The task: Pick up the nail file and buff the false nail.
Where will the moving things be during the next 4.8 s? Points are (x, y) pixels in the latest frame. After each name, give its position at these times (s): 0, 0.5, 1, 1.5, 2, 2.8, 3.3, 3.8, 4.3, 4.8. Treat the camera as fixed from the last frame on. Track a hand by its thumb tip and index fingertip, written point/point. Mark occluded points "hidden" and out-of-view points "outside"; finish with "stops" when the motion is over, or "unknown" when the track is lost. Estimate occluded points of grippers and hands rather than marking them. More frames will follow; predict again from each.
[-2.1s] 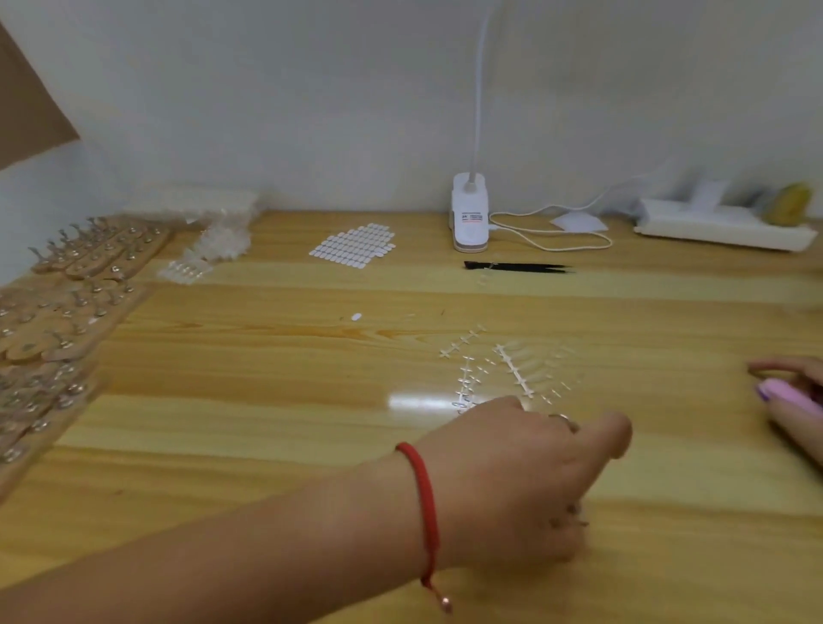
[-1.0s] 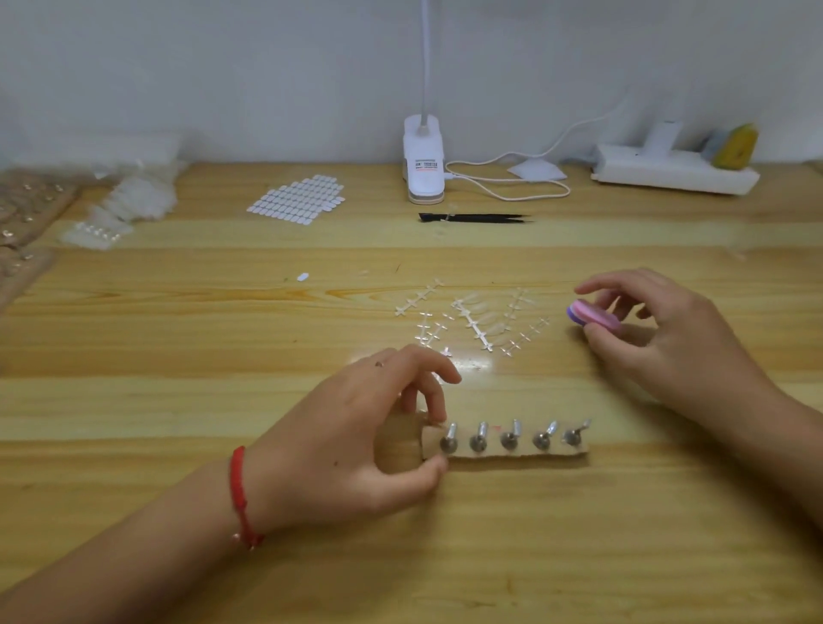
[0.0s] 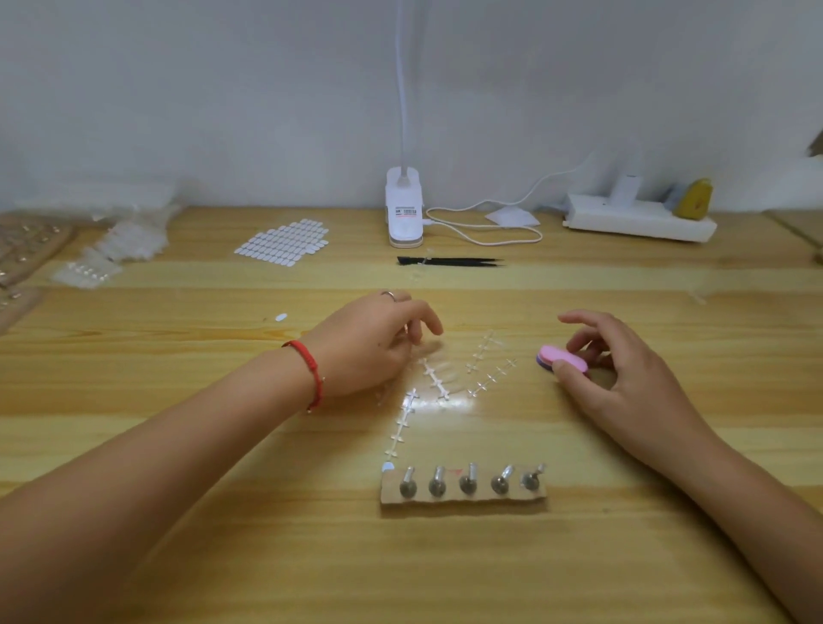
clear plastic strip of false nails: (436, 378) (431, 333) (444, 308) (469, 315) (459, 320) (451, 330) (454, 330) (455, 333) (449, 344) (445, 374)
single clear false nail: hidden hidden hidden hidden hidden (446, 366) (448, 368) (446, 369) (450, 375) (431, 347)
left hand: (407, 337)/(442, 334) (432, 326)/(429, 328) (420, 336)/(427, 317) (435, 346)/(451, 309) (445, 355)/(434, 333) (443, 369)/(440, 369) (441, 370)/(444, 372) (443, 370)/(445, 373) (447, 377)/(444, 381) (426, 348)/(427, 352)
right hand: (551, 363)/(554, 322) (559, 359)/(560, 316) (428, 349)/(419, 359) (450, 352)/(447, 348) (456, 361)/(449, 354) (464, 364)/(469, 319) (469, 372)/(463, 321) (463, 376)/(450, 336) (461, 378)/(466, 347) (536, 342)/(529, 301)

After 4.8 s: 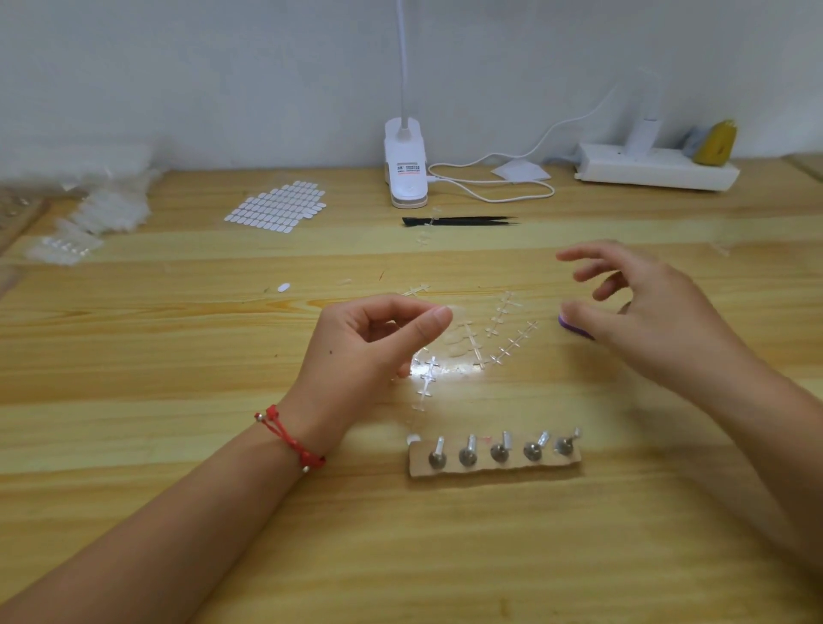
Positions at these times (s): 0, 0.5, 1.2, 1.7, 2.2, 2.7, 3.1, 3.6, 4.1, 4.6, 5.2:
purple and pink nail buffer: (575, 327) (498, 308) (468, 342) (481, 327) (486, 326) (481, 341) (479, 348) (477, 354) (471, 349) (492, 321) (492, 316)
single clear false nail: (457, 311) (452, 305) (460, 325) (465, 332) (467, 338) (467, 340) (465, 334) (463, 331) (466, 330) (455, 317) (458, 318)
left hand: (452, 313)/(451, 318) (451, 304)/(446, 314) (454, 324)/(458, 334) (456, 327)/(460, 338) (458, 334)/(461, 348) (461, 336)/(460, 352) (459, 331)/(460, 347) (456, 326)/(457, 339) (463, 328)/(467, 336) (463, 322)/(452, 332) (451, 318)/(456, 331)
right hand: (560, 302)/(552, 259) (515, 318)/(493, 282) (484, 351)/(467, 322) (494, 333)/(473, 314) (499, 332)/(476, 318) (494, 341)/(462, 324) (489, 346)/(458, 335) (476, 363)/(459, 332) (481, 362)/(475, 328) (498, 335)/(500, 304) (506, 325)/(502, 297)

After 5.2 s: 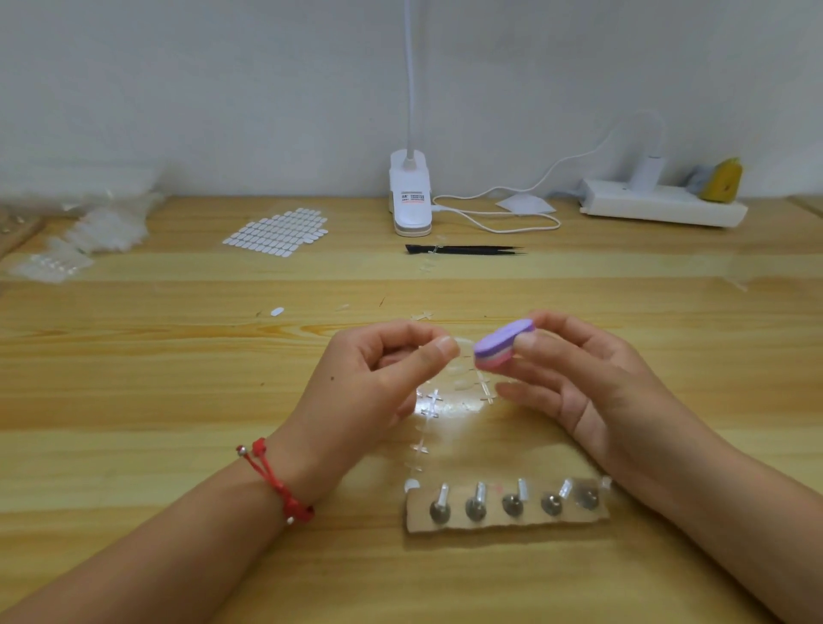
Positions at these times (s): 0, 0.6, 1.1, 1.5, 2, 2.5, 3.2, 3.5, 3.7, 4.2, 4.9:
purple and pink nail buffer: (503, 344) (494, 361) (502, 355) (496, 377) (479, 384) (483, 372) (477, 374) (487, 356) (460, 404) (489, 361) (480, 374)
single clear false nail: (464, 345) (453, 352) (480, 360) (478, 359) (475, 355) (472, 352) (461, 342) (463, 343) (468, 347) (475, 356) (471, 353)
left hand: (457, 345)/(463, 360) (447, 347)/(446, 370) (495, 363)/(474, 381) (473, 356)/(477, 365) (473, 351)/(478, 360) (473, 348)/(476, 360) (455, 339)/(466, 352) (460, 337)/(465, 350) (461, 341)/(469, 355) (470, 347)/(477, 360) (462, 346)/(469, 354)
right hand: (520, 353)/(513, 324) (507, 363)/(503, 336) (492, 362)/(484, 334) (503, 365)/(464, 347) (491, 381)/(464, 351) (509, 369)/(478, 346) (488, 383)/(472, 347) (508, 365)/(488, 347) (471, 412)/(458, 381) (509, 349)/(470, 321) (489, 386)/(472, 341)

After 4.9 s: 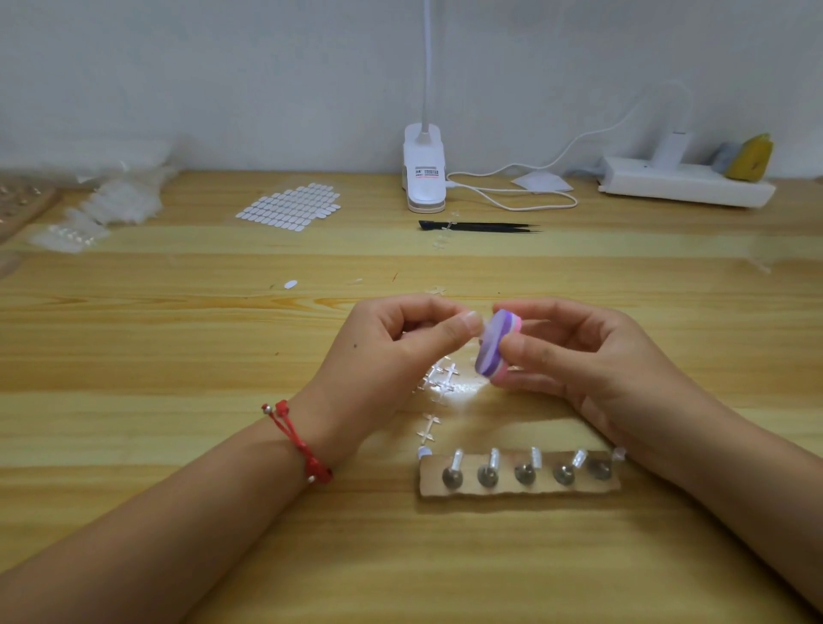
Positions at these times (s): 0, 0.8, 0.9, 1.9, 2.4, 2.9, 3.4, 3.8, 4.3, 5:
left hand: (477, 318)/(484, 327) (490, 323)/(494, 334) (493, 327)/(498, 340) (501, 323)/(501, 335) (486, 312)/(484, 326) (485, 315)/(487, 326) (485, 314)/(483, 325) (491, 318)/(488, 331) (478, 317)/(481, 328) (480, 316)/(484, 332)
right hand: (505, 355)/(489, 311) (526, 342)/(484, 304) (528, 337)/(485, 301) (515, 330)/(482, 306) (525, 335)/(488, 309) (520, 348)/(481, 316) (522, 354)/(490, 326) (524, 345)/(494, 319) (510, 355)/(494, 321) (504, 352)/(483, 324)

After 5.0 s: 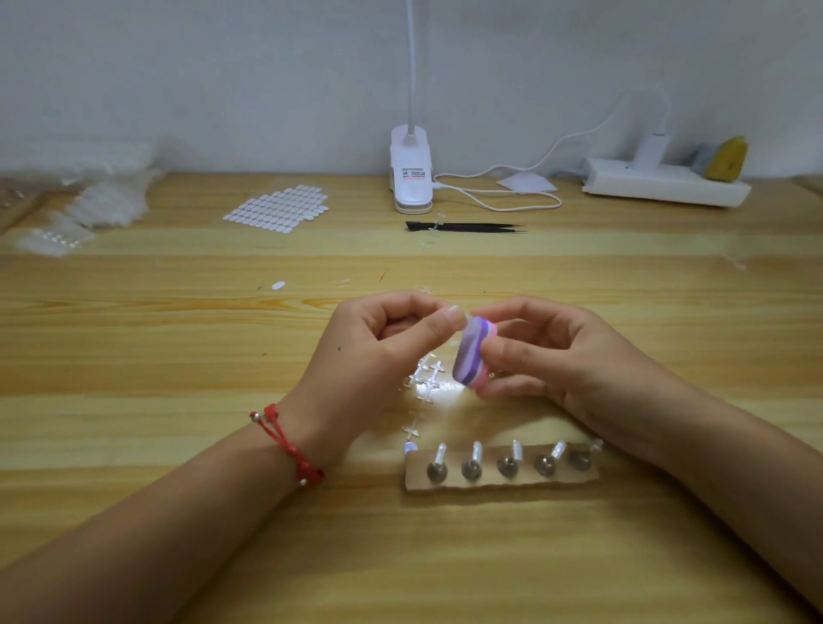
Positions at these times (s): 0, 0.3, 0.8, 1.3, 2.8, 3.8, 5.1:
purple and pink nail buffer: (473, 351) (478, 341) (488, 321) (485, 328) (481, 355) (490, 346) (487, 332)
right hand: (485, 348)/(465, 322) (492, 343)/(469, 316) (507, 324)/(482, 301) (504, 334)/(478, 310) (488, 350)/(459, 323) (500, 329)/(456, 314) (505, 324)/(473, 302)

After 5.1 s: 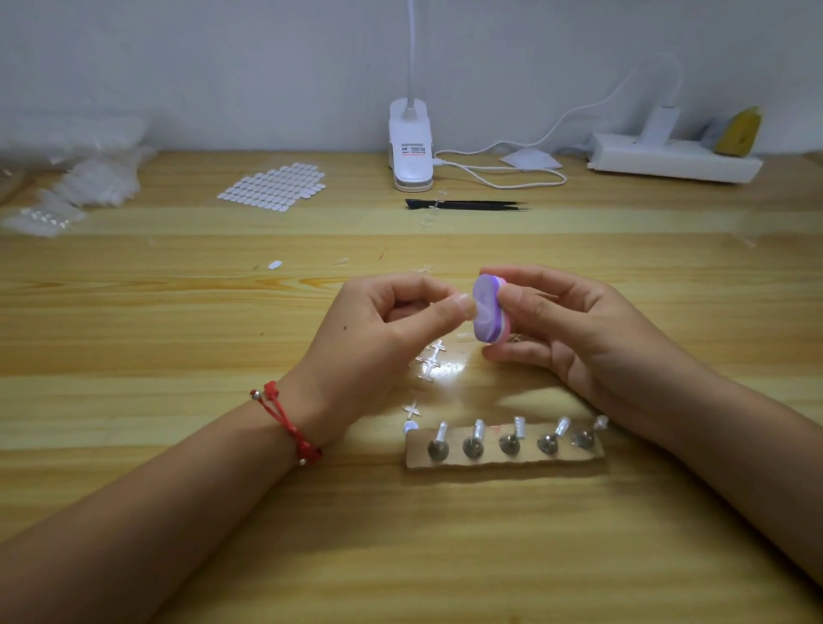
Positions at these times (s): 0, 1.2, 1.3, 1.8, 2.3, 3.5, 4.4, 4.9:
purple and pink nail buffer: (490, 309) (481, 315) (479, 313) (471, 310) (494, 279) (482, 296) (491, 283) (480, 296)
single clear false nail: (480, 308) (463, 278) (471, 291) stops
left hand: (469, 297)/(473, 313) (451, 271)/(456, 285) (463, 288)/(468, 293) (459, 283)/(460, 297) stops
right hand: (509, 300)/(476, 278) (508, 297)/(476, 280) (507, 297)/(477, 280) (504, 298)/(470, 268) (524, 278)/(490, 264) (510, 289)/(478, 277) (520, 281)/(488, 268) (512, 286)/(481, 274)

